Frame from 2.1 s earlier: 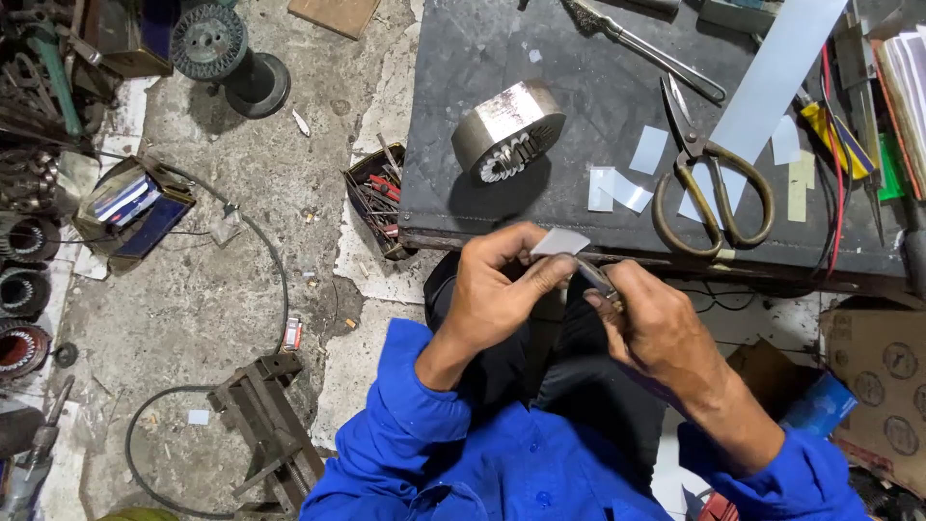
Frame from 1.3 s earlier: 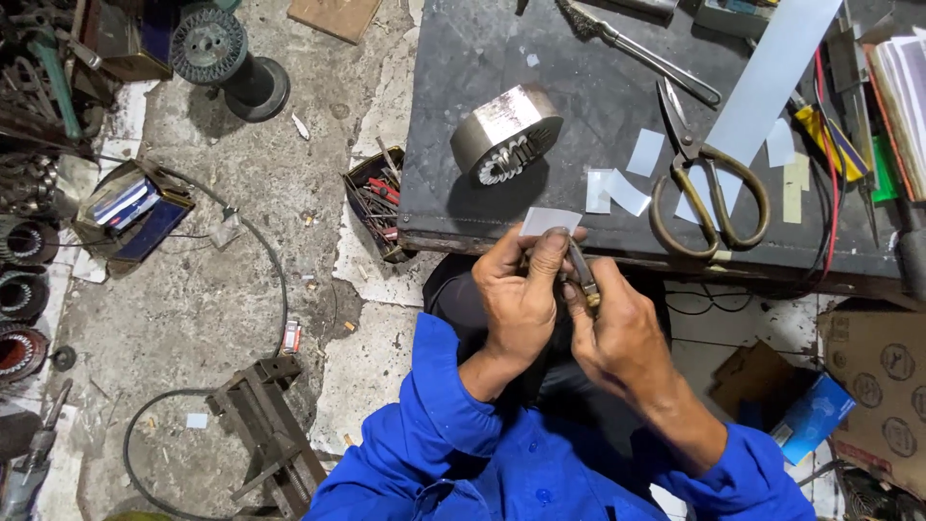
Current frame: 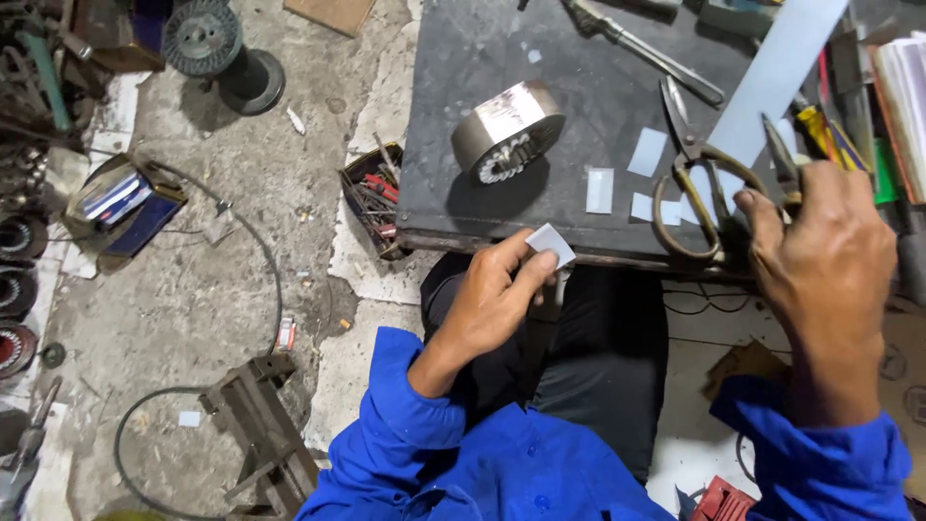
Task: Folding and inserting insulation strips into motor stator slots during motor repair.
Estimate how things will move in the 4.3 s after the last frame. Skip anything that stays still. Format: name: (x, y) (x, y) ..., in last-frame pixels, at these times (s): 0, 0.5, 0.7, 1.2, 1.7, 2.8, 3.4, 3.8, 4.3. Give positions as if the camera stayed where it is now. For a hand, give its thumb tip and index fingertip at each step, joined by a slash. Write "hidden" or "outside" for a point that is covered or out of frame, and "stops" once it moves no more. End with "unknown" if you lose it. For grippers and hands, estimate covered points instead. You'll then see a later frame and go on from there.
small pale insulation strip: (551, 245) (579, 249) (583, 269) (562, 265) (547, 263) (557, 277) (563, 281) (566, 288) (570, 273)
left hand: (551, 253)/(550, 272) (577, 267)/(591, 278) (569, 259)/(562, 263) (555, 262)/(554, 252) (554, 275)/(544, 247) (567, 290)/(556, 253) (563, 283)/(557, 258) (565, 290)/(556, 271) (555, 266)/(556, 244)
right hand: (747, 198)/(801, 191) (604, 284)/(586, 269) (609, 266)/(592, 271) (559, 272)/(564, 260) (547, 280)/(539, 269) (566, 289)/(556, 282) (568, 288)/(565, 259) (566, 297)/(564, 274) (570, 273)/(573, 258)

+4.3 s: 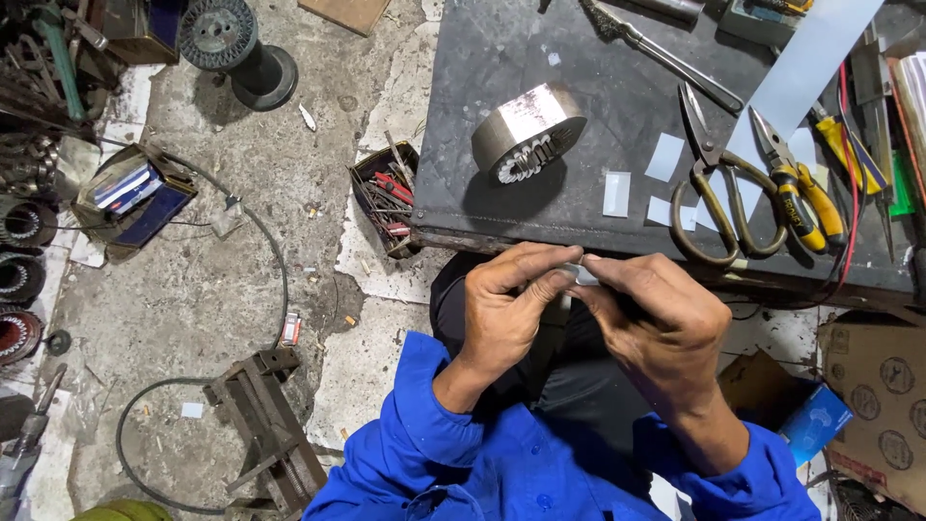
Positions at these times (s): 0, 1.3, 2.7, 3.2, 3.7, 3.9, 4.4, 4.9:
small pale insulation strip: (582, 275) (546, 162) (539, 158) (543, 158) (543, 161) (542, 161) (537, 161) hidden
left hand: (566, 267)/(568, 245) (503, 113)/(515, 130) (485, 91)/(486, 130) (497, 102)/(491, 135) (506, 109)/(501, 140) (506, 109)/(503, 139) (509, 114)/(505, 140) (510, 114)/(503, 149)
right hand: (581, 275)/(586, 260) (549, 173)/(554, 173) (544, 161)/(545, 156) (547, 160)/(549, 168) (550, 167)/(565, 182) (553, 168)/(558, 179) (534, 170)/(555, 198) (540, 184)/(548, 184)

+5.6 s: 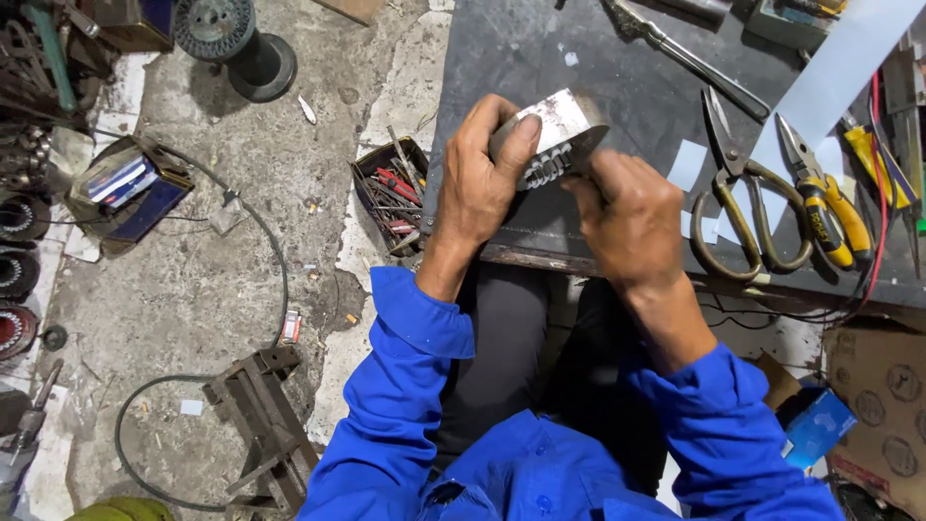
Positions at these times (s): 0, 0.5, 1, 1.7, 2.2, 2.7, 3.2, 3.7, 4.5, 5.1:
small pale insulation strip: (693, 227) (693, 227) (693, 227) (693, 227) (653, 262) (617, 295) (612, 310) (612, 320) (608, 326) (598, 323)
left hand: (534, 119)/(525, 136) (533, 124)/(539, 140) (532, 146)/(535, 88) (509, 128)/(537, 116) (579, 175)/(539, 105) (613, 304)/(627, 248) (620, 314)/(613, 298) (611, 321)/(616, 318) (609, 329)/(613, 325) (605, 313)/(610, 314)
right hand: (571, 178)/(587, 183) (731, 205)/(716, 180) (707, 190)/(722, 151) (691, 183)/(698, 131) (668, 238)/(671, 208) (647, 336)/(628, 326) (622, 320)/(623, 311) (626, 327)/(613, 318) (619, 337)/(613, 323) (617, 332)/(612, 320)

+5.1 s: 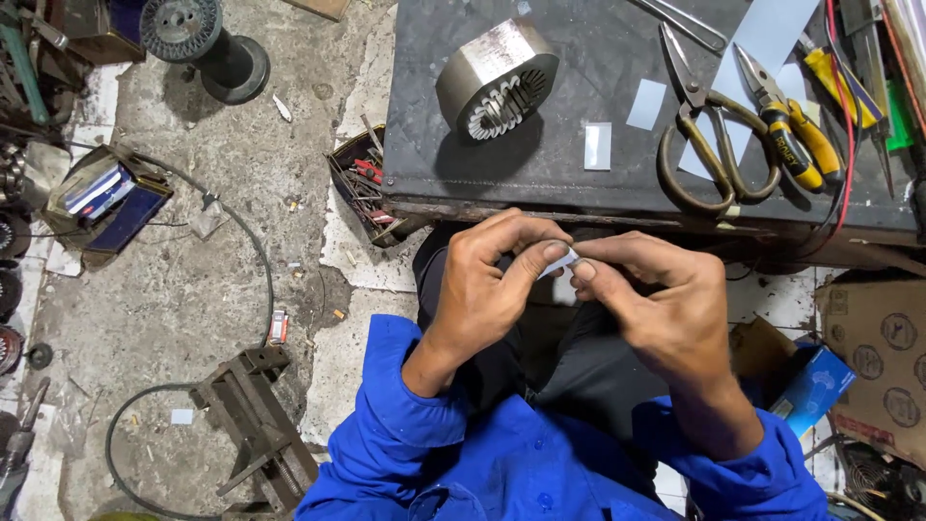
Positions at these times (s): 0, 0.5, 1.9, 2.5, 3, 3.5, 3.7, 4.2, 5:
small pale insulation strip: (560, 262) (565, 277) (583, 266) (571, 268) (573, 265) (573, 273) (569, 279) (577, 277) (549, 271)
left hand: (559, 241)/(566, 244) (566, 244)/(567, 245) (580, 269)/(573, 263) (575, 251)/(583, 226) (572, 247)/(578, 240) (573, 245)/(581, 238) (573, 241)/(581, 238) (582, 250)/(585, 247) (577, 256)/(572, 248)
right hand: (577, 265)/(571, 253) (577, 271)/(577, 264) (582, 268)/(581, 273) (598, 256)/(594, 259) (596, 262)/(581, 260) (585, 253)/(582, 248) (585, 254)/(579, 249) (602, 251)/(593, 253) (587, 252)/(579, 257)

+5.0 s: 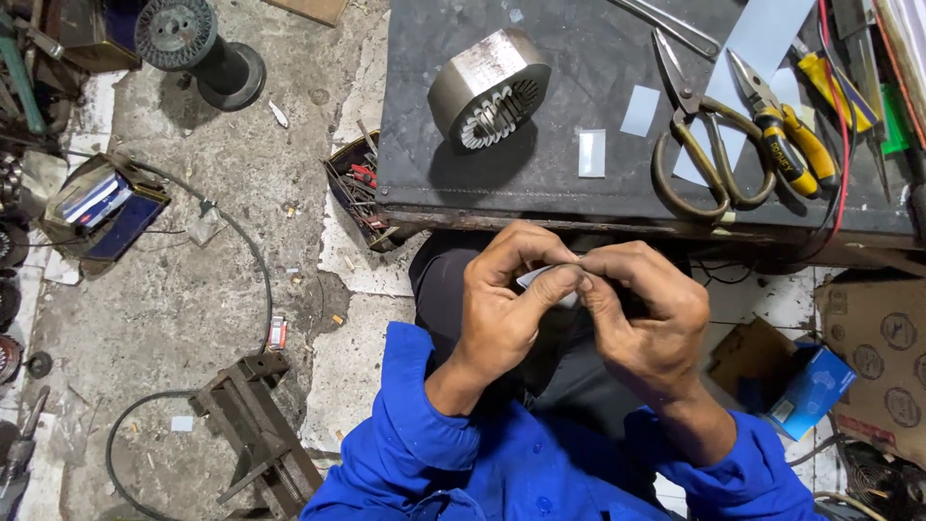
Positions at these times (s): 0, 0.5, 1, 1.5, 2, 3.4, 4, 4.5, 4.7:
small pale insulation strip: (547, 279) (514, 250) (522, 241) (511, 233) (519, 242) (544, 254) (537, 225) (544, 229) (562, 226)
yellow-handled needle-nose pliers: (770, 117) (770, 117) (775, 114) (829, 143) (625, 269) (617, 286) (591, 280) (583, 288) (646, 289)
left hand: (574, 267)/(569, 258) (546, 248)/(539, 240) (545, 245)/(546, 242) (528, 237)/(538, 238) (537, 252)/(546, 248) (565, 264)/(557, 274) (555, 227)/(565, 239) (565, 236)/(577, 228) (576, 238)/(570, 261)
right hand: (584, 262)/(576, 267) (745, 149)/(774, 125) (749, 130)/(805, 99) (773, 155)/(788, 111) (675, 275)/(615, 214) (663, 301)/(631, 278) (590, 284)/(589, 258) (565, 294)/(571, 278) (608, 271)/(613, 243)

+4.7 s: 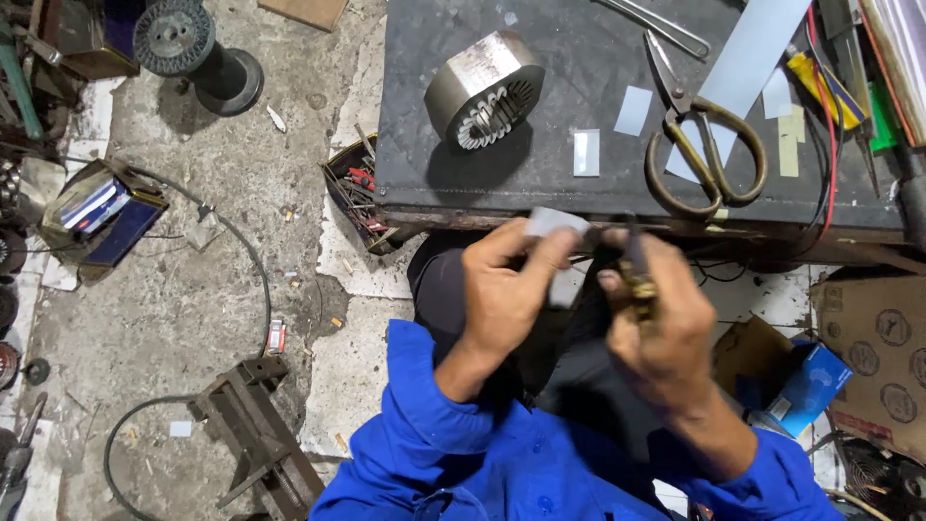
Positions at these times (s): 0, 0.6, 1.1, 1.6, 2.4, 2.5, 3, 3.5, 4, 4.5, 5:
small pale insulation strip: (557, 223) (594, 261) (585, 259) (540, 241) (544, 250) (546, 246) (543, 245) (543, 226) (535, 220) (499, 200) (553, 227)
yellow-handled needle-nose pliers: (638, 279) (670, 257) (684, 242) (640, 258) (622, 273) (624, 271) (614, 277) (598, 267) (582, 271) (773, 142) (758, 119)
left hand: (571, 235)/(566, 258) (580, 256)/(582, 258) (606, 278)/(595, 256) (564, 251)/(570, 244) (565, 254)/(568, 248) (567, 257)/(572, 245) (565, 261)/(556, 263) (562, 234)/(563, 249) (556, 223)/(565, 210) (496, 208)/(526, 202) (556, 236)/(569, 255)
right hand: (603, 267)/(607, 239) (614, 266)/(627, 239) (610, 255)/(632, 237) (672, 274)/(632, 214) (642, 282)/(637, 274) (646, 273)/(641, 263) (636, 287)/(632, 276) (609, 275)/(601, 255) (567, 274)/(574, 259) (740, 153)/(785, 149) (600, 243)/(567, 238)

